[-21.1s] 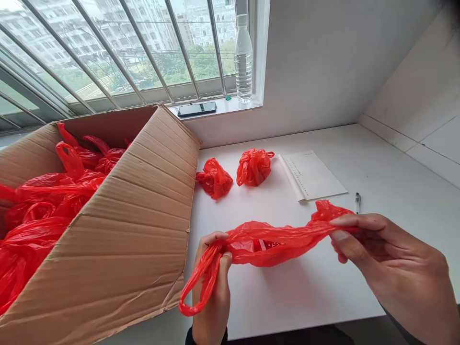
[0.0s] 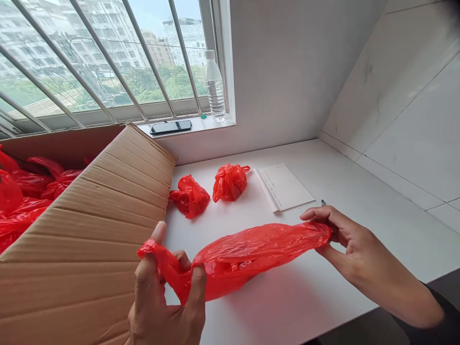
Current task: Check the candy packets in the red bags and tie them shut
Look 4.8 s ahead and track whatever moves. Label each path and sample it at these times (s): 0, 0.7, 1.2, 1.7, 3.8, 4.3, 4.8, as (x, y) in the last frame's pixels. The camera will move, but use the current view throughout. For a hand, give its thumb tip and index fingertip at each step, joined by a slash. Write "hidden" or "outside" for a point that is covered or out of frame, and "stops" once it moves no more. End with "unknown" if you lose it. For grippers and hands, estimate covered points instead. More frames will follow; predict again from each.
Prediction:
red plastic bag with candy packets: (237, 261) (233, 268) (231, 267) (247, 265) hidden (231, 295) (212, 295)
left hand: (198, 259)/(152, 229) (193, 257)/(135, 233) (211, 267)/(154, 237) (221, 290)/(170, 258) unknown
right hand: (307, 233)/(300, 222) (313, 234)/(307, 223) (334, 255)/(330, 226) (253, 252)/(251, 254) unknown

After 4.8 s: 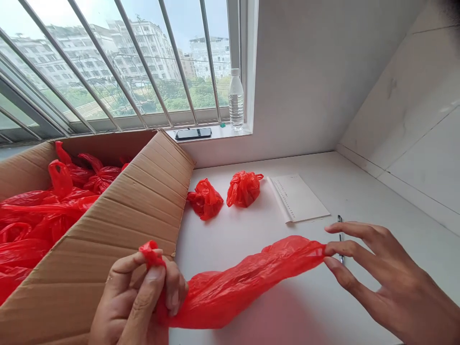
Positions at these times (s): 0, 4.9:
red plastic bag with candy packets: (234, 286) (274, 305)
left hand: (170, 261)/(155, 259) (259, 260)/(270, 264)
right hand: (337, 267)/(324, 252) (289, 281)/(289, 289)

